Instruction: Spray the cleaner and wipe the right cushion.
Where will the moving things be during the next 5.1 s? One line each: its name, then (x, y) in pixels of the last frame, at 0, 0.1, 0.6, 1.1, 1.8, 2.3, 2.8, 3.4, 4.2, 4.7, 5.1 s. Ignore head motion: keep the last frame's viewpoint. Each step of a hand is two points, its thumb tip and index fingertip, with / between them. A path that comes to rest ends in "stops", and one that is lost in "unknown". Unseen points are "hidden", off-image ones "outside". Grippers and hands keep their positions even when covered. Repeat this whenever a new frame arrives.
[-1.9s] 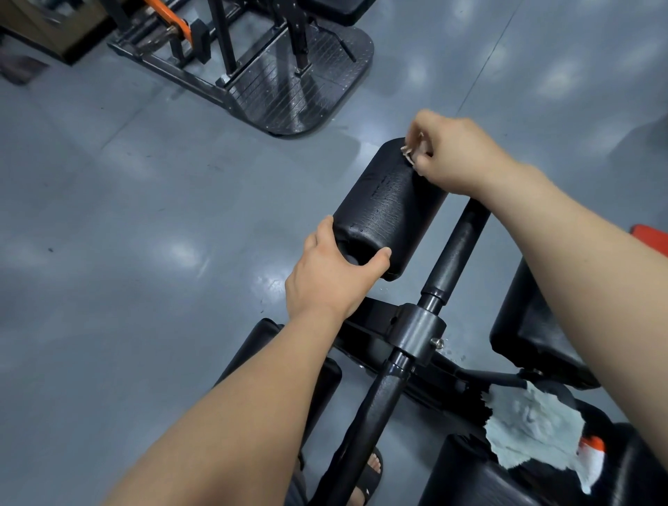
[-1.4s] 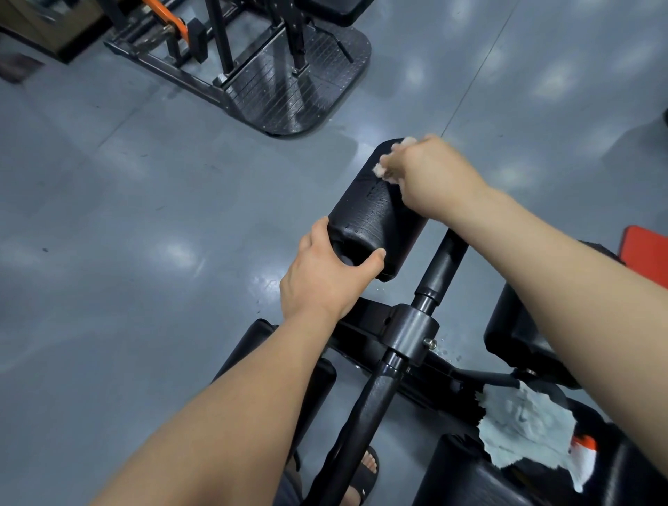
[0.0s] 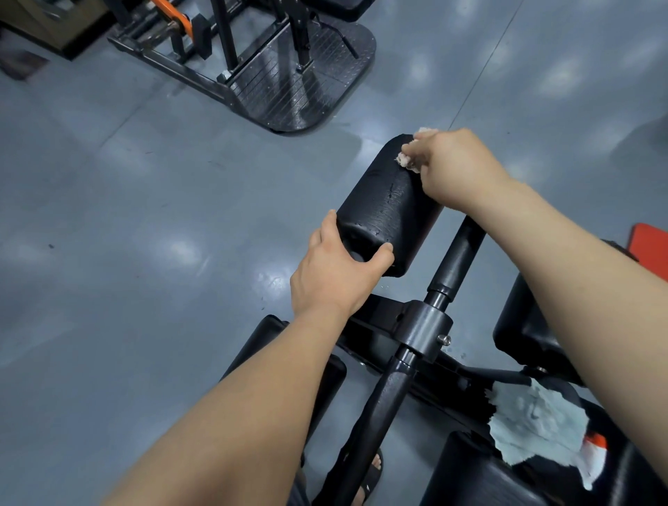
small beige cloth: (409, 158) (408, 167) (406, 153) (408, 161) (385, 199) (386, 230) (381, 219) (399, 179) (423, 150) (418, 162) (412, 155)
left hand: (386, 241)/(331, 206) (386, 241)/(331, 206) (387, 241)/(335, 208) (391, 244)/(339, 212) (384, 241)/(334, 207) (340, 237)/(332, 208) (338, 239)/(333, 212) (354, 232)/(340, 213) (390, 241)/(342, 219) (393, 244)/(336, 207) (394, 245)/(340, 211)
right hand: (433, 167)/(414, 173) (430, 172)/(409, 174) (434, 154)/(410, 147) (428, 159)/(401, 157) (402, 197)/(375, 189) (393, 223)/(385, 222) (390, 216)/(382, 213) (404, 175)/(399, 168) (433, 144)/(425, 137) (427, 154)/(419, 151) (418, 154)/(410, 150)

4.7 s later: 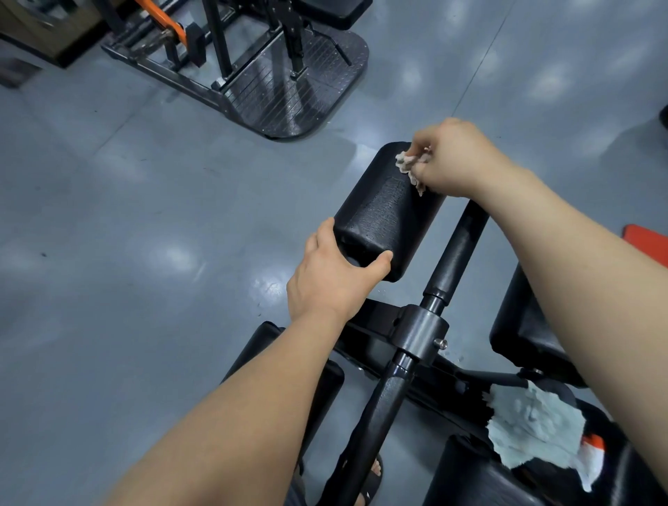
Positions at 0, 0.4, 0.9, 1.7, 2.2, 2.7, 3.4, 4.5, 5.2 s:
small beige cloth: (411, 168) (406, 160) (411, 157) (376, 205) (412, 173) (403, 203) (387, 177) (390, 162) (391, 201)
left hand: (388, 248)/(331, 213) (389, 250)/(335, 217) (390, 250)/(336, 217) (392, 252)/(337, 221) (382, 241)/(325, 212) (388, 245)/(334, 218) (382, 243)/(325, 213) (387, 251)/(341, 221) (387, 247)/(341, 223)
right hand: (419, 159)/(412, 157) (411, 160)/(403, 156) (414, 151)/(413, 146) (378, 202)/(378, 192) (411, 163)/(415, 157) (407, 197)/(407, 196) (396, 173)/(392, 171) (400, 159)/(387, 160) (405, 194)/(397, 200)

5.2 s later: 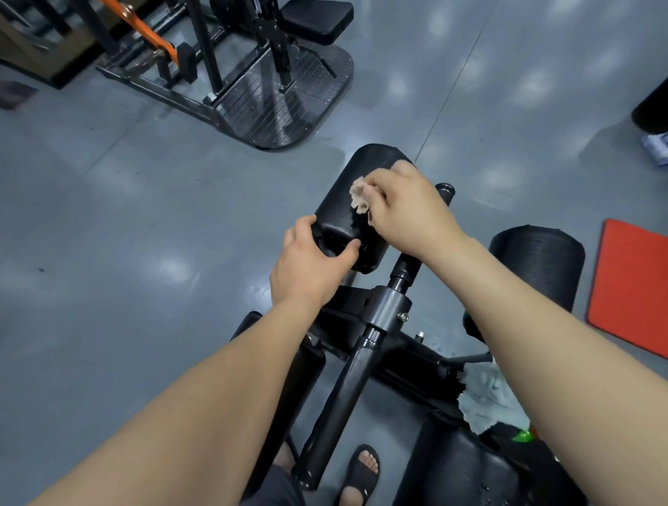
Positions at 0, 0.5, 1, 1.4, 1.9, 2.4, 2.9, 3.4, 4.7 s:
small beige cloth: (360, 196) (360, 199) (328, 265) (310, 283) (307, 336) (345, 385) (359, 384) (360, 373) (350, 386)
light green cloth: (488, 399) (488, 399) (488, 399) (488, 399) (488, 399) (488, 399) (488, 399) (484, 400) (371, 343)
left hand: (358, 238)/(318, 219) (331, 240)/(307, 226) (301, 283)/(290, 259) (263, 294)/(272, 298) (212, 303)/(233, 310) (274, 355)/(254, 361) (359, 396)/(341, 388) (368, 398)/(347, 371) (318, 348)/(321, 350)
right hand: (371, 189)/(366, 195) (373, 189)/(374, 197) (329, 257)/(337, 256) (346, 265)/(352, 276) (367, 369)/(341, 356) (390, 378)/(414, 436) (477, 386)/(484, 414) (513, 397)/(509, 400) (421, 345)/(445, 365)

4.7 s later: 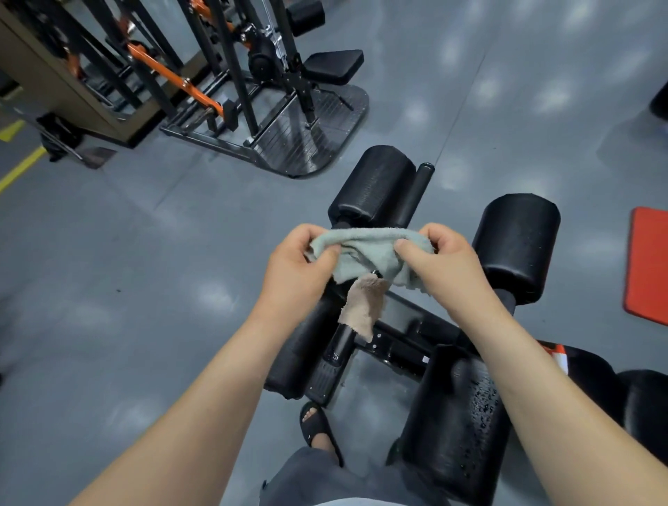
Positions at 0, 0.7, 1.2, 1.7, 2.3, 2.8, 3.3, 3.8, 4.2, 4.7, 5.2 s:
light green cloth: (369, 254) (400, 214) (403, 170) (398, 144) (389, 160) (370, 193) (368, 192) (386, 144) (379, 164) (363, 210) (389, 138)
left hand: (333, 249)/(335, 247) (320, 229)/(332, 231) (353, 225)/(334, 210) (367, 217)/(325, 195) (368, 217)/(328, 198) (365, 225)/(328, 200) (361, 228)/(332, 201) (361, 223)/(335, 200) stops
right hand: (398, 243)/(417, 259) (419, 220)/(393, 195) (403, 170)/(397, 157) (402, 141)/(394, 131) (396, 155)/(387, 158) (376, 190)/(368, 191) (371, 188)/(367, 187) (394, 140)/(385, 140) (385, 157)/(376, 159) (365, 203)/(358, 206) (398, 136)/(395, 128)

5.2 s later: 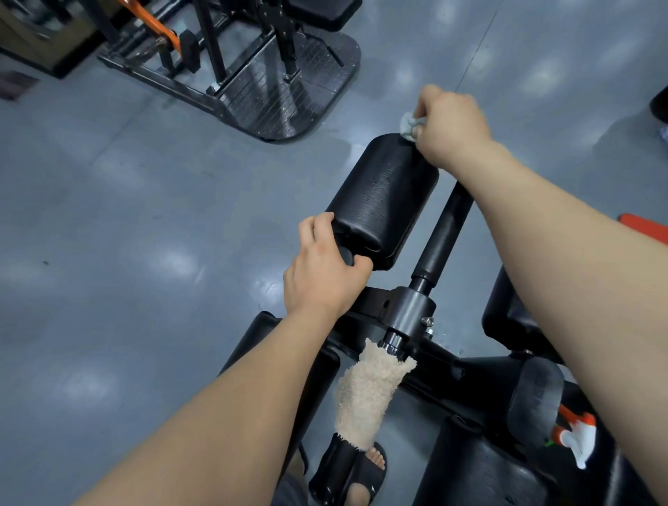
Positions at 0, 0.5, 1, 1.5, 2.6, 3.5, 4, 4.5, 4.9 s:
light green cloth: (410, 126) (399, 143) (367, 182) (391, 157) (396, 152) (400, 140) (436, 158) (391, 189) (382, 193)
left hand: (359, 253)/(332, 217) (360, 254)/(332, 218) (358, 254)/(334, 219) (358, 253)/(336, 221) (358, 253)/(335, 223) (354, 253)/(336, 232) (360, 250)/(328, 211) (359, 252)/(330, 215) (357, 255)/(338, 221)
right hand: (427, 127)/(423, 114) (404, 135)/(410, 136) (369, 172)/(374, 171) (392, 152)/(401, 141) (403, 153)/(408, 141) (413, 139)/(407, 128) (440, 156)/(437, 157) (397, 183)/(398, 181) (393, 190)/(389, 188)

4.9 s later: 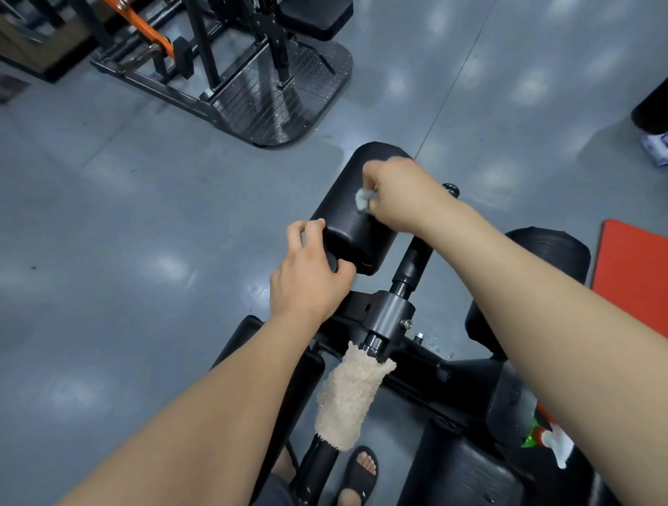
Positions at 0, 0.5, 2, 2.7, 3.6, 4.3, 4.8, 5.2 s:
light green cloth: (365, 199) (414, 168) (337, 203) (399, 147) (358, 180) (348, 183) (334, 198) (362, 141)
left hand: (341, 260)/(323, 227) (344, 256)/(314, 216) (344, 255)/(305, 217) (343, 257)/(317, 217) (344, 256)/(314, 218) (342, 257)/(316, 222) stops
right hand: (376, 196)/(372, 195) (418, 162)/(419, 160) (340, 203)/(354, 200) (404, 145)/(410, 138) (363, 176)/(369, 168) (357, 183)/(356, 182) (344, 197)/(344, 195) (372, 140)/(372, 136)

